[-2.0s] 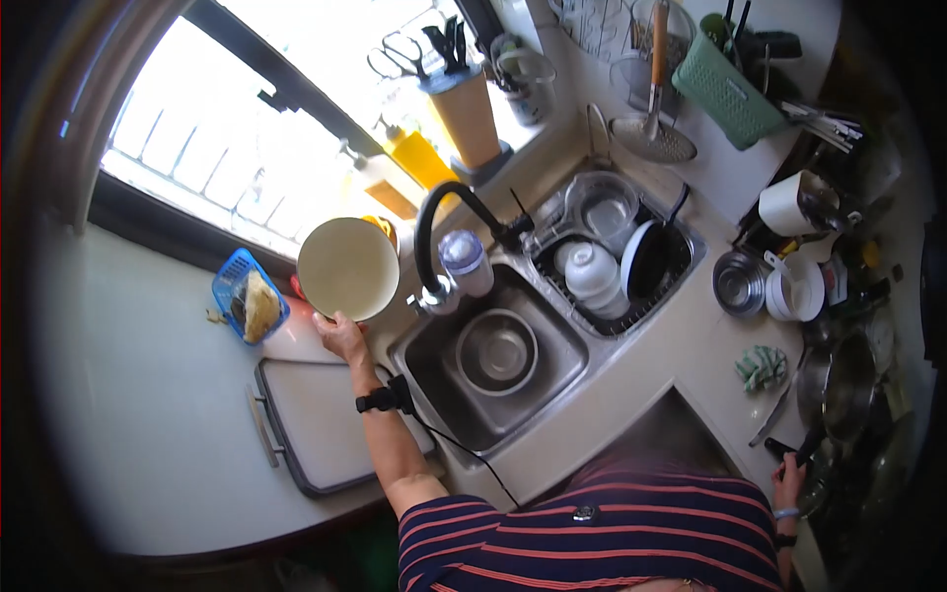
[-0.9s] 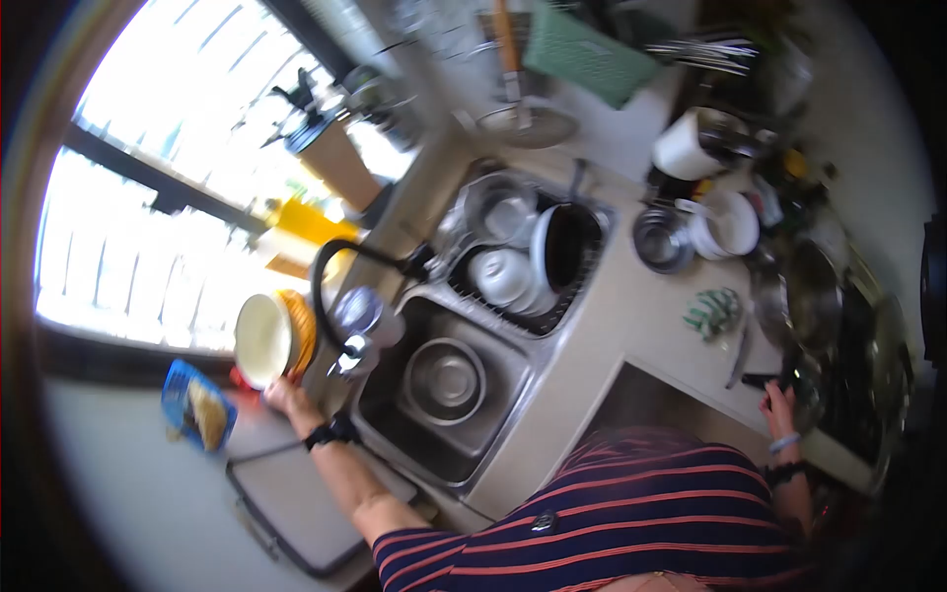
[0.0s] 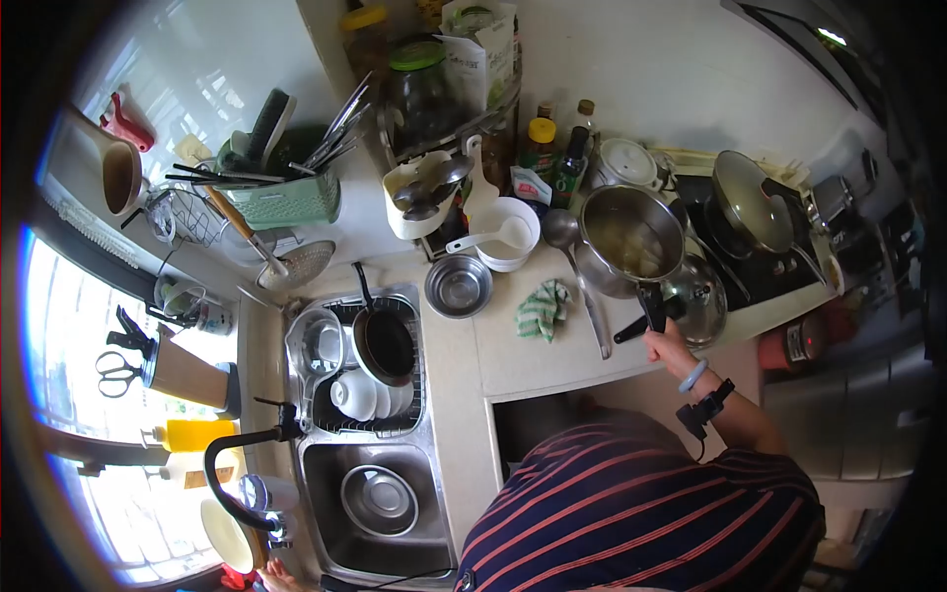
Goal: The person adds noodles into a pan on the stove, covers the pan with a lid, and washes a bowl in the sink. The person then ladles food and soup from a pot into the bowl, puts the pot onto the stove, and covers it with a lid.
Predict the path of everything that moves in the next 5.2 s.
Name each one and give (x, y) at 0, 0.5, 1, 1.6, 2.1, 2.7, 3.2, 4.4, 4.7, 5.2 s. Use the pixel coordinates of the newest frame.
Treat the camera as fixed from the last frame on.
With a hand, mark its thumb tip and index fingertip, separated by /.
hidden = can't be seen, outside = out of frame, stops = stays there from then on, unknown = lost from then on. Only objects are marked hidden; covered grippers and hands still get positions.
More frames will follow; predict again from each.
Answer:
cream enamel bowl with flower print: (229, 534) (231, 540) (229, 532) (235, 563) (356, 515) (347, 514) (362, 512) (391, 554) (396, 505) (437, 418)
left hand: (262, 567)/(262, 566) (280, 575)/(281, 573) (240, 557)/(251, 559) outside (359, 548)/(354, 543) (355, 544)/(345, 543) (374, 539)/(369, 536) (418, 528)/(418, 506) (439, 492)/(445, 474) (467, 453)/(473, 460)
right hand: (647, 333)/(651, 329) (642, 326)/(646, 320) (656, 305)/(667, 278) (327, 425)/(325, 424) (255, 406)/(264, 394) (264, 391)/(279, 390) (268, 395)/(267, 382) (560, 430)/(543, 423) (612, 395)/(601, 382) (612, 392)/(604, 371)

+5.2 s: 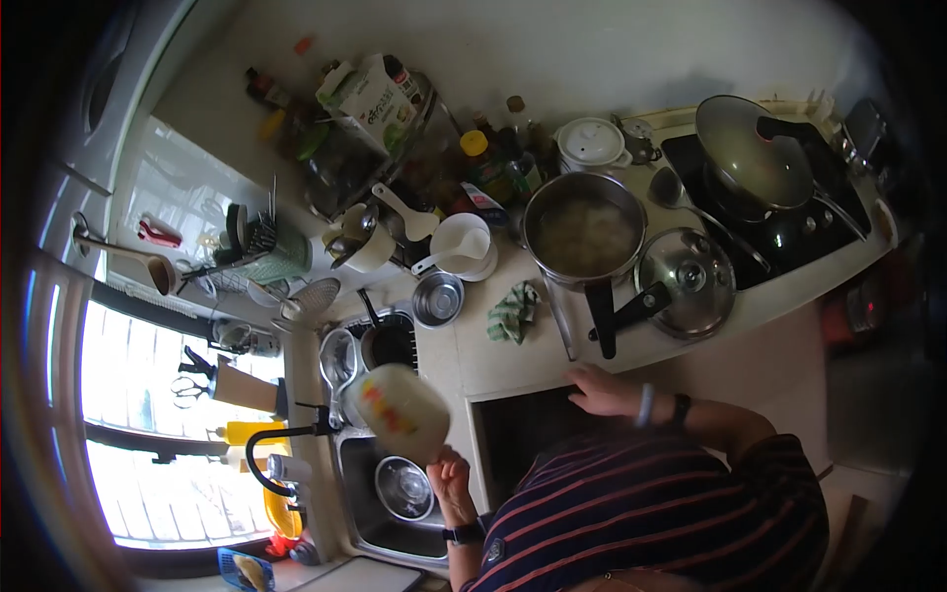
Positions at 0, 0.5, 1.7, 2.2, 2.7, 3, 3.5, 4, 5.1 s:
cream enamel bowl with flower print: (402, 413) (437, 412) (533, 330) (536, 341) stops
long steel ladle: (553, 303) (527, 277) (571, 272) (536, 248) (547, 245) (560, 258) (577, 265) (549, 266) (481, 350)
left hand: (428, 444)/(429, 450) (432, 451)/(429, 447) (541, 346)/(547, 341) (511, 305)/(515, 276) (522, 275)/(530, 253) (534, 274)/(536, 260) (540, 292)/(540, 277) (507, 300)/(508, 281) (433, 407)/(442, 384)
right hand: (574, 393)/(566, 371) (539, 336)/(547, 307) (567, 324)/(565, 322) (606, 324)/(625, 303) (614, 328)/(627, 315) (612, 332)/(624, 319) (612, 331)/(620, 314) stops

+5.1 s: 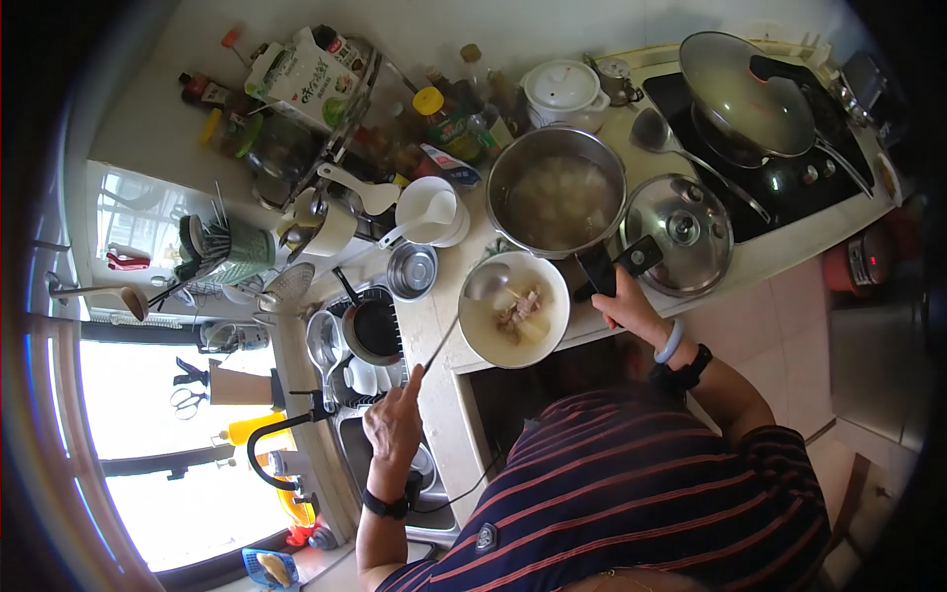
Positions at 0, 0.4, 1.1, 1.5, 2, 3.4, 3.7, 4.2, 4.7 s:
long steel ladle: (451, 329) (468, 231) (519, 238) (542, 229) (498, 238) (503, 199) (513, 222) (543, 224) (493, 236)
left hand: (410, 393)/(416, 368) (422, 300)/(426, 269) (485, 251)/(493, 230) (497, 258)/(503, 240) (436, 282)/(440, 259) (465, 253)/(479, 223) (484, 242)/(493, 217) (493, 256)/(497, 235) (426, 288)/(430, 266)

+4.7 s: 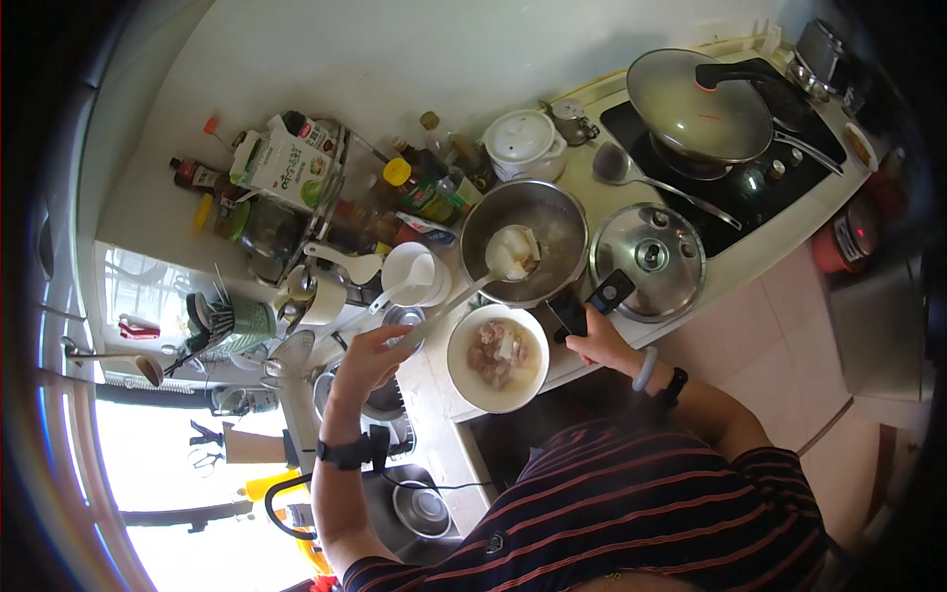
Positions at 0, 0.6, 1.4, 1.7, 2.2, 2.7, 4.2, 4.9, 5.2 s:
steel pressure cooker pot with black handle: (524, 243) (524, 243) (524, 243) (524, 243) (524, 243) (524, 243) (521, 248) (520, 258) (520, 263)
long steel ladle: (463, 296) (438, 385) (473, 278) (496, 292) (497, 273) (437, 321) (428, 301) (466, 325) (504, 342)
left hand: (408, 349)/(411, 329) (397, 431)/(399, 409) (436, 309)/(448, 289) (454, 308)/(463, 289) (448, 310)/(454, 293) (372, 376)/(377, 356) (404, 366)/(398, 344) (440, 368)/(437, 343) (465, 385)/(464, 360)
right hand: (569, 337)/(570, 309) (569, 336)/(574, 318) (570, 336)/(572, 304) (571, 337)/(573, 299) (570, 337)/(569, 302) (567, 336)/(572, 317) (581, 333)/(590, 327) (597, 338)/(604, 328) (601, 339)/(603, 325)

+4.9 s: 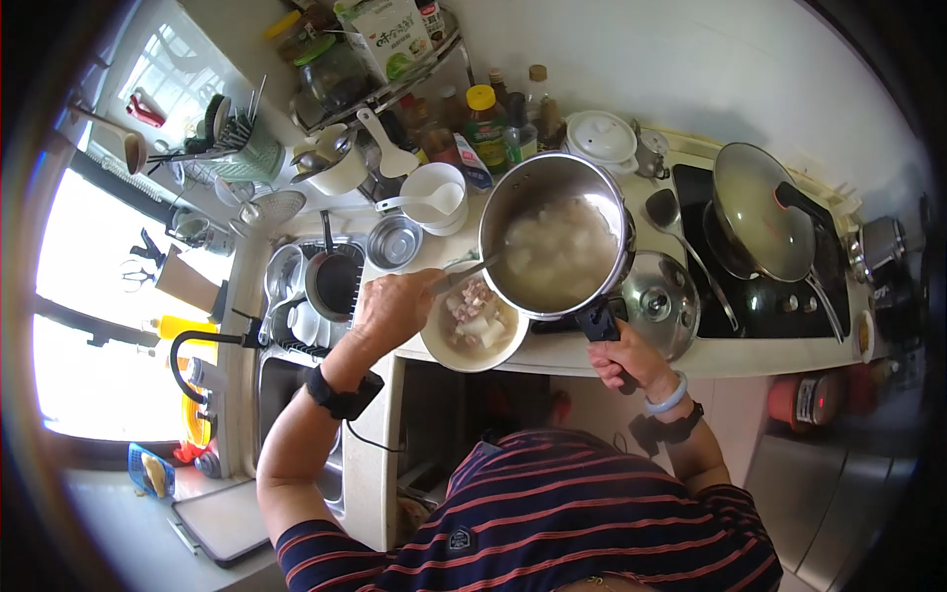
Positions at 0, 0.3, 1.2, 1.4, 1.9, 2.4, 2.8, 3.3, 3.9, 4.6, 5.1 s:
steel pressure cooker pot with black handle: (555, 237) (552, 242) (557, 249) (554, 255) (546, 255) (539, 256) (535, 255) (529, 246) (520, 255) (568, 242) (711, 243)
long steel ladle: (478, 268) (504, 303) (398, 318) (390, 330) (378, 313) (381, 315) (374, 319) (362, 313) (364, 315) (391, 309) (430, 318)
left hand: (430, 294)/(440, 270) (446, 323)/(456, 299) (332, 362)/(339, 336) (337, 367)/(344, 346) (331, 369)/(342, 344) (338, 368)/(348, 344) (335, 371)/(344, 348) (330, 369)/(329, 349) (332, 370)/(331, 350) (358, 379)/(352, 364) (423, 415)/(411, 406)
right hand: (590, 345)/(599, 341) (593, 349)/(599, 337) (598, 358)/(608, 346) (600, 361)/(609, 348) (597, 357)/(602, 340) (593, 354)/(604, 340) (587, 356)/(596, 331) (580, 351)/(591, 335) (575, 354)/(586, 340) (642, 359)/(635, 352) (779, 392)/(768, 375)

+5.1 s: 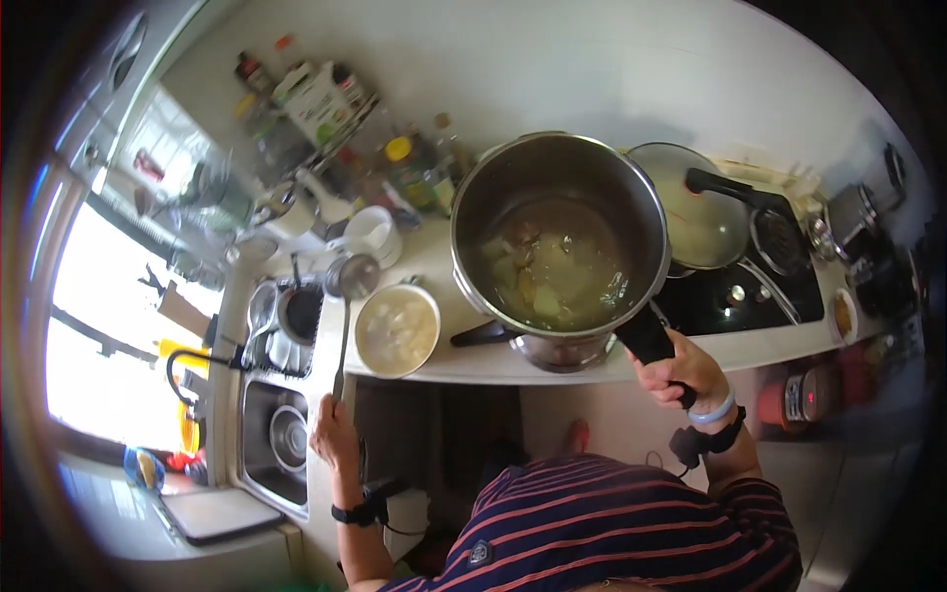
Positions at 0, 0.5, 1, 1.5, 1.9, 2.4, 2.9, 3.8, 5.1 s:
steel pressure cooker pot with black handle: (561, 235) (775, 243) (858, 218) (816, 219) (808, 213) (800, 220) stops
long steel ladle: (345, 326) (356, 303) (362, 332) (467, 369) (466, 372) (380, 357) (353, 353) (363, 357) (761, 222)
steel pressure cooker lid with black handle: (562, 340) (562, 340) (562, 340) (562, 340) (562, 340) (562, 340) (562, 340) (586, 333) (826, 184)
left hand: (339, 403)/(331, 396) (356, 365)/(352, 363) (396, 410)/(387, 401) (513, 458)/(495, 449) (506, 441)/(489, 432) (402, 421)/(393, 420) (376, 417)/(373, 413) (385, 422)/(379, 418) (746, 325)/(742, 301)
right hand: (649, 372)/(642, 357) (785, 398)/(779, 378) (866, 296)/(861, 294) (830, 271)/(828, 272) (824, 266)/(821, 267) (782, 313)/(775, 318) (481, 325)/(479, 338) (509, 377)/(510, 379) (885, 291)/(884, 296)

